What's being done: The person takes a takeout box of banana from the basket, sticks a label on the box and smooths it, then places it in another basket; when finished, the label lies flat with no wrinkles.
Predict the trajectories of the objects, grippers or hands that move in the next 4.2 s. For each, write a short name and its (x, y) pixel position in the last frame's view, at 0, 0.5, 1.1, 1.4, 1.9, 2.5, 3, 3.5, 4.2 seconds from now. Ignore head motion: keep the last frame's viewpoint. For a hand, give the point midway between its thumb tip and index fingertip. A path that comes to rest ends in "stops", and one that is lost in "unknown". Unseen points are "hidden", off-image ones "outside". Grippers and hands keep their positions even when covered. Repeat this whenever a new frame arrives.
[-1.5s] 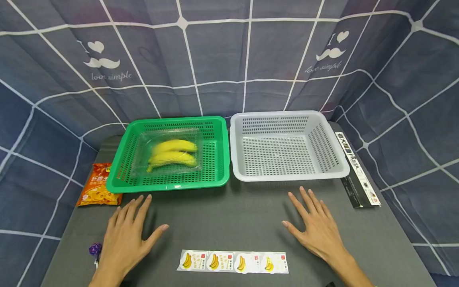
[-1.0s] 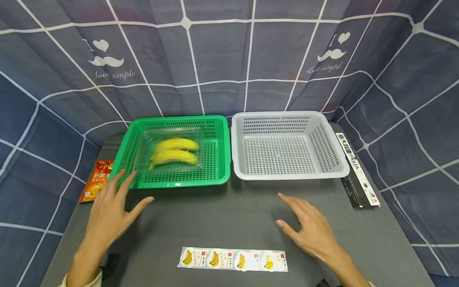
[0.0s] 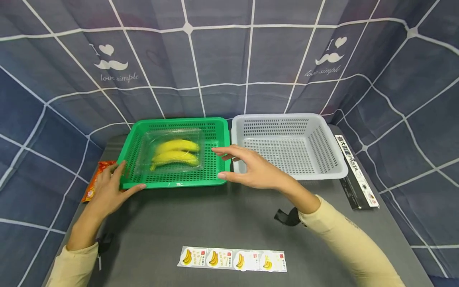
right hand: (213, 165) (189, 134) (188, 136) (186, 141) (187, 145) (187, 144) (187, 145) (188, 140) (190, 135)

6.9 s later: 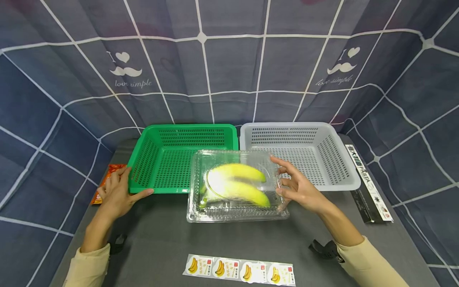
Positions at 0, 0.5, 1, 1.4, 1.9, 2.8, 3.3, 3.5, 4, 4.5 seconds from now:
clear plastic box of bananas: (237, 185) (244, 218) (242, 234) (245, 227) (244, 224) stops
left hand: (137, 177) (137, 178) (137, 177) (137, 178) (137, 178) (136, 178) (138, 179) (140, 180) (156, 203) (184, 238)
right hand: (273, 175) (284, 208) (277, 221) stops

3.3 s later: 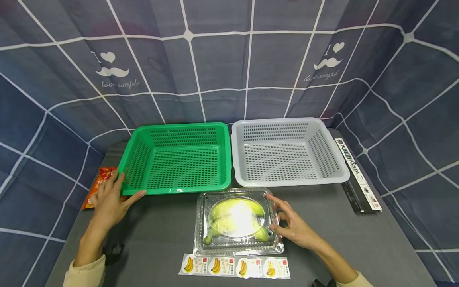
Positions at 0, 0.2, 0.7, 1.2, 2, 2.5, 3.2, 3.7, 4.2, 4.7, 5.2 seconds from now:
white backing strip of banana labels: (235, 266) (235, 266) (235, 266) (235, 266) (235, 266) (235, 265) (225, 264) (218, 265) (209, 271) (217, 260) (218, 245)
banana label sticker: (248, 267) (248, 267) (248, 267) (248, 267) (248, 267) (249, 267) (238, 267) (232, 269) (216, 274) (225, 274) (224, 257)
left hand: (129, 181) (131, 182) (149, 204) (178, 238) (190, 265) (189, 269) (177, 259) (180, 261) (182, 265) (193, 228) (200, 217)
right hand: (268, 214) (268, 213) (268, 213) (270, 214) (272, 216) (270, 217) (270, 219) (267, 222) (266, 224) (265, 222) (259, 222)

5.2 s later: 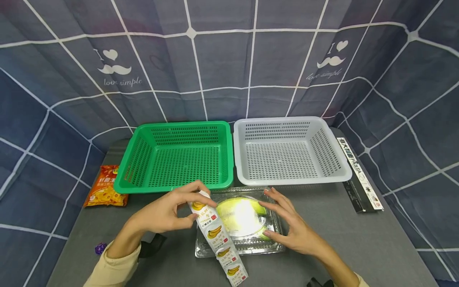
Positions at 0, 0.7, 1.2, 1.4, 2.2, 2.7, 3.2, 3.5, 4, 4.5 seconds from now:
white backing strip of banana labels: (221, 243) (239, 213) (241, 211) (241, 207) (249, 204) (253, 203) stops
banana label sticker: (227, 255) (247, 228) (249, 224) (248, 222) (249, 192) (251, 190) (250, 191) (250, 189) (252, 190) (246, 187)
left hand: (202, 215) (222, 178) (224, 173) (222, 171) (238, 200) (239, 199) (242, 198) (243, 198) (241, 199) (234, 196)
right hand: (260, 220) (247, 218) (249, 220) (250, 217) (253, 190) stops

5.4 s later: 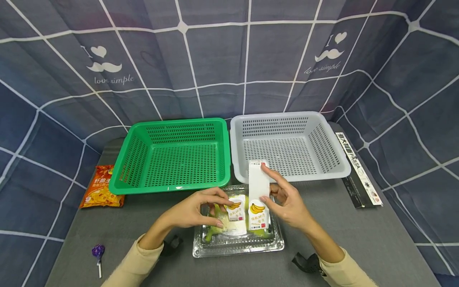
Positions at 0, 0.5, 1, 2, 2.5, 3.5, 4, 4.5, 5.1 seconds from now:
white backing strip of banana labels: (259, 195) (259, 196) (257, 200) (245, 229) (213, 261) (211, 265) stops
left hand: (225, 218) (228, 227) (224, 217) (205, 237) (169, 267) (169, 235) (190, 209) (202, 208) (202, 210)
right hand: (261, 185) (261, 186) (258, 191) (252, 232) (267, 229) (277, 219) (302, 188) (314, 167) (316, 168)

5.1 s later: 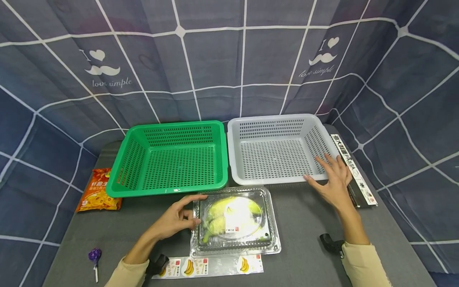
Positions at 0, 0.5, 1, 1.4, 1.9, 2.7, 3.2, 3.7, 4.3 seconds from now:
clear plastic box of bananas: (234, 221) (236, 231) (239, 214) (250, 174) (261, 140) (273, 148) (275, 147) (275, 151) (275, 151)
banana label sticker: (232, 218) (234, 228) (237, 211) (248, 171) (259, 134) (277, 144) (278, 142) (277, 146) (277, 146)
left hand: (200, 211) (198, 214) (197, 197) (210, 160) (228, 128) (253, 134) (256, 140) (254, 150) (251, 146)

